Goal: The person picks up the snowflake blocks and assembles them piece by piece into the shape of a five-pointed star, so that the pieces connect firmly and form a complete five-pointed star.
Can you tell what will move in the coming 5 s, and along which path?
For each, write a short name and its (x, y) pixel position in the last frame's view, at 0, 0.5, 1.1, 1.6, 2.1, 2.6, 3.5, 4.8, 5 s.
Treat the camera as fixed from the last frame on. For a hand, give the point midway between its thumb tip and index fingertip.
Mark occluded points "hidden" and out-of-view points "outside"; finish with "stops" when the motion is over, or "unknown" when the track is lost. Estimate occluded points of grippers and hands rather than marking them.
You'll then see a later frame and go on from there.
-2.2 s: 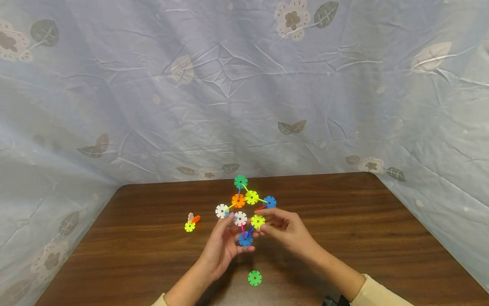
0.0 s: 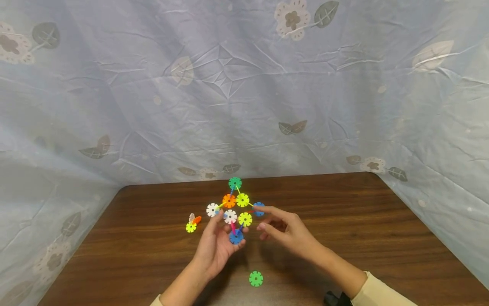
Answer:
large multicolored snowflake block star assembly: (235, 210) (200, 207) (161, 209) (160, 211) (172, 206) (193, 202) (209, 204) (224, 207) (225, 207)
small yellow, orange and white snowflake block cluster: (193, 224) (193, 224) (193, 224) (190, 223) (203, 217) (230, 211) (244, 215) (249, 214) (250, 214)
left hand: (226, 209) (189, 207) (149, 210) (149, 212) (161, 207) (182, 204) (199, 204) (216, 206) (220, 208)
right hand: (257, 216) (242, 207) (195, 218) (190, 222) (204, 215) (226, 209) (239, 211) (246, 213) (247, 214)

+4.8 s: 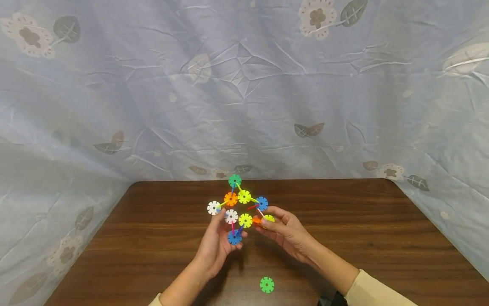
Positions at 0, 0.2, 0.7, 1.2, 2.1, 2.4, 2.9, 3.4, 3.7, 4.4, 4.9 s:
large multicolored snowflake block star assembly: (238, 209) (238, 209) (238, 210) (240, 212) (243, 213) (246, 216) (249, 218) (252, 213) (254, 207) stops
small yellow, orange and white snowflake block cluster: (263, 218) (264, 218) (262, 221) (263, 223) (263, 228) (266, 234) (267, 239) (268, 234) (265, 230) (260, 228) (256, 232)
left hand: (229, 208) (233, 210) (237, 216) (239, 217) (240, 218) (244, 219) (244, 221) (246, 216) (243, 213) stops
right hand: (259, 217) (260, 218) (259, 220) (260, 222) (262, 216) (262, 211) (262, 207) (265, 202) (268, 198) (267, 199) (267, 204)

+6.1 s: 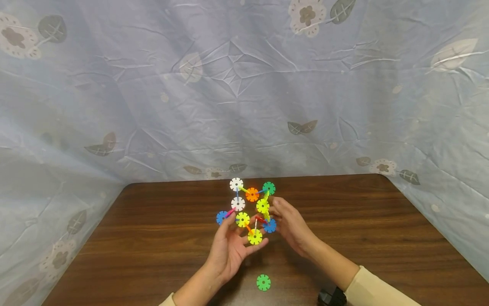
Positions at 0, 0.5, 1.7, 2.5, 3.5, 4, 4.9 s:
light green snowflake disc: (264, 282) (264, 282) (266, 254) (267, 212) (266, 214) (266, 216) (266, 220)
left hand: (241, 209) (237, 208) (236, 207) (240, 208) (253, 217) (255, 220) (257, 224)
right hand: (269, 201) (260, 268) (264, 254) (265, 212) (265, 213) (265, 216) (265, 219)

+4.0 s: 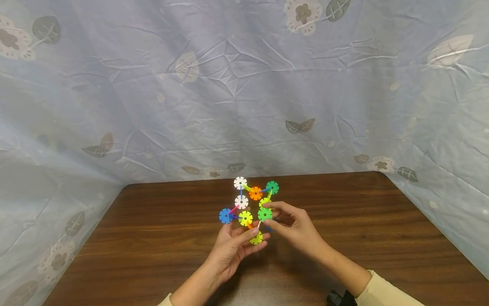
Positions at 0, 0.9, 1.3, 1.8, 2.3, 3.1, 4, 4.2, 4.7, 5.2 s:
left hand: (253, 220) (255, 223) (256, 225) (257, 224) (258, 226) stops

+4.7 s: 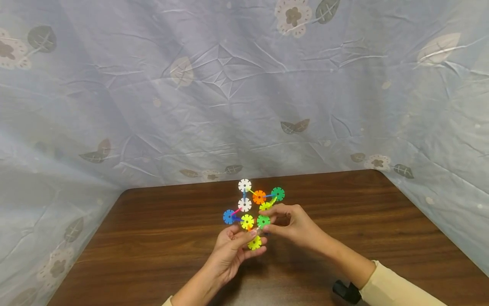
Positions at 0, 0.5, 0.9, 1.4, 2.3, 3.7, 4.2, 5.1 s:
small yellow, orange and white snowflake block cluster: (254, 238) (255, 238) (254, 236) (255, 234) (258, 233) (255, 226) stops
right hand: (261, 221) (262, 221) (262, 220) (262, 219) (266, 218) (265, 213) (265, 216) (269, 213)

